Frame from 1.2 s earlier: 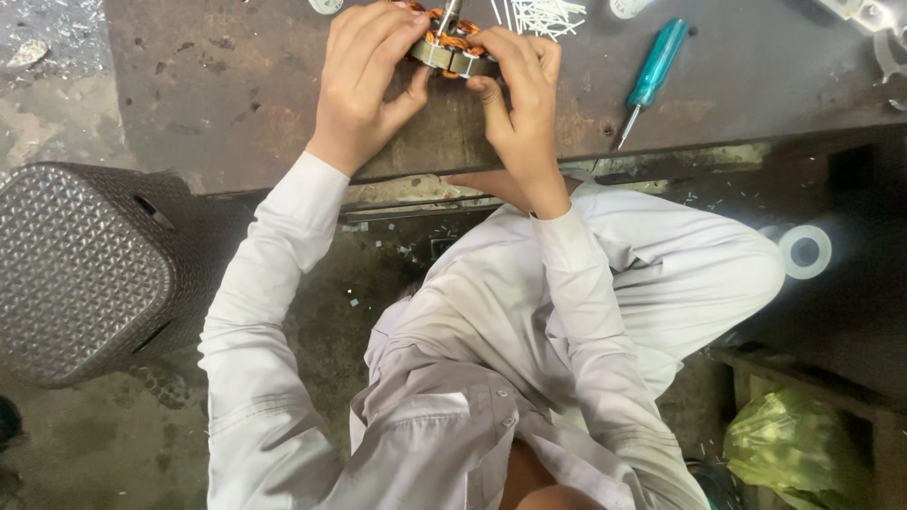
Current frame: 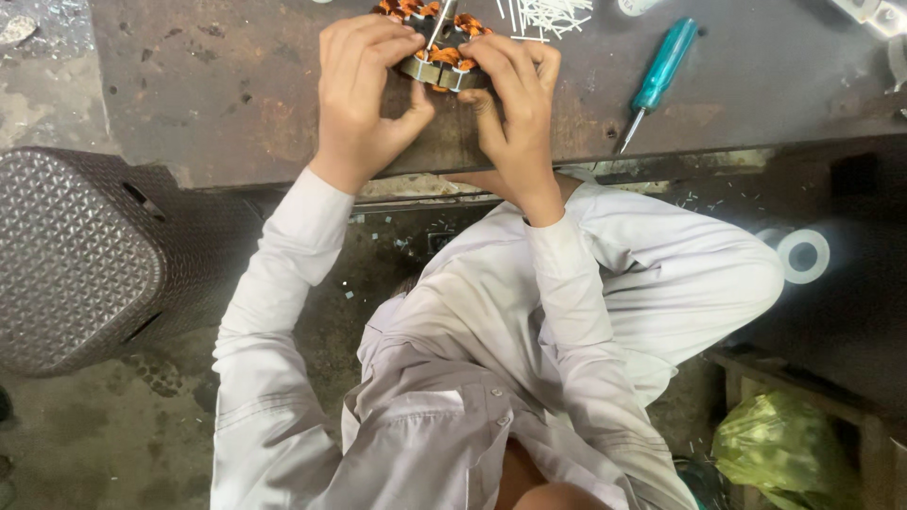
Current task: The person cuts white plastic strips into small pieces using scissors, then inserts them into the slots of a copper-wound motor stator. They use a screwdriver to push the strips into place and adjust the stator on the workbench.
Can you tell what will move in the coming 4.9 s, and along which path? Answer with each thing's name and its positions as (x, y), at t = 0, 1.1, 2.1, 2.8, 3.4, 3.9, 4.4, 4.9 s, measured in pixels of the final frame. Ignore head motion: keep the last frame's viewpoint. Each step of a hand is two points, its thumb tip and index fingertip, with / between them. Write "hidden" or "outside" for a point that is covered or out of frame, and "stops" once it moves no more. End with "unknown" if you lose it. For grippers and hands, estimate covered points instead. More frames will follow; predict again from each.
copper-wound motor stator: (438, 42) (423, 62) (413, 73) (408, 96) (386, 92) stops
short white plastic strip: hidden (410, 76) (396, 120) (420, 152) (410, 143) (416, 147) (419, 117) (428, 126)
left hand: (420, 80)/(412, 39) (381, 105)/(383, 80) (385, 139)/(383, 118) (393, 133)/(388, 119) (398, 131)/(387, 127) (408, 137)/(402, 131) (423, 168)/(418, 158) (439, 193)/(439, 177)
right hand: (458, 90)/(467, 50) (441, 125)/(433, 82) (400, 139)/(402, 128) (429, 151)/(435, 148) (425, 139)/(428, 130) (420, 144)/(426, 136) (430, 130)/(428, 124) (427, 134)/(444, 137)

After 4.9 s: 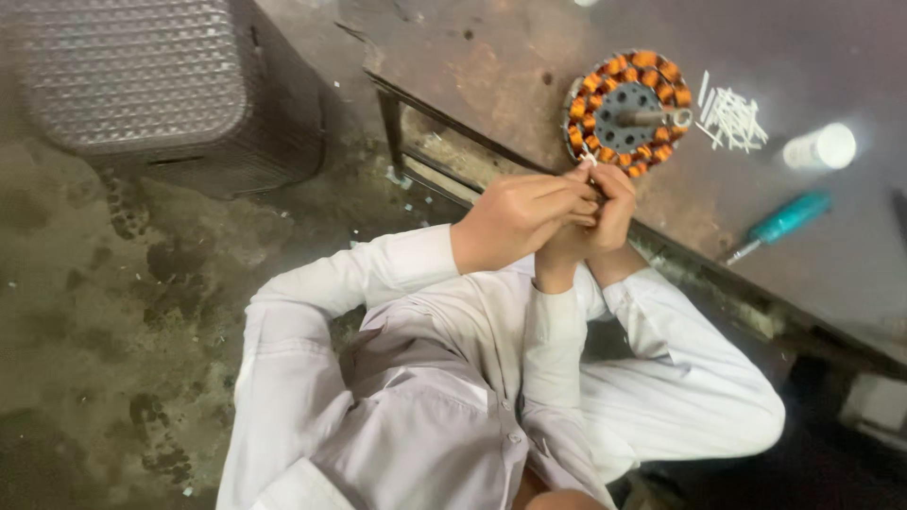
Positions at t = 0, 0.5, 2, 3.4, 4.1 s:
short white plastic strip: (588, 157) (586, 186) (596, 192) stops
left hand: (572, 217)/(584, 204) (564, 252)/(584, 238) (568, 264)/(586, 250) (581, 154)/(579, 96) (575, 156)/(574, 101)
right hand: (581, 163)/(595, 174) (581, 192)/(596, 198) (597, 200)/(609, 199) (589, 210)/(599, 213) (593, 203)/(603, 205)

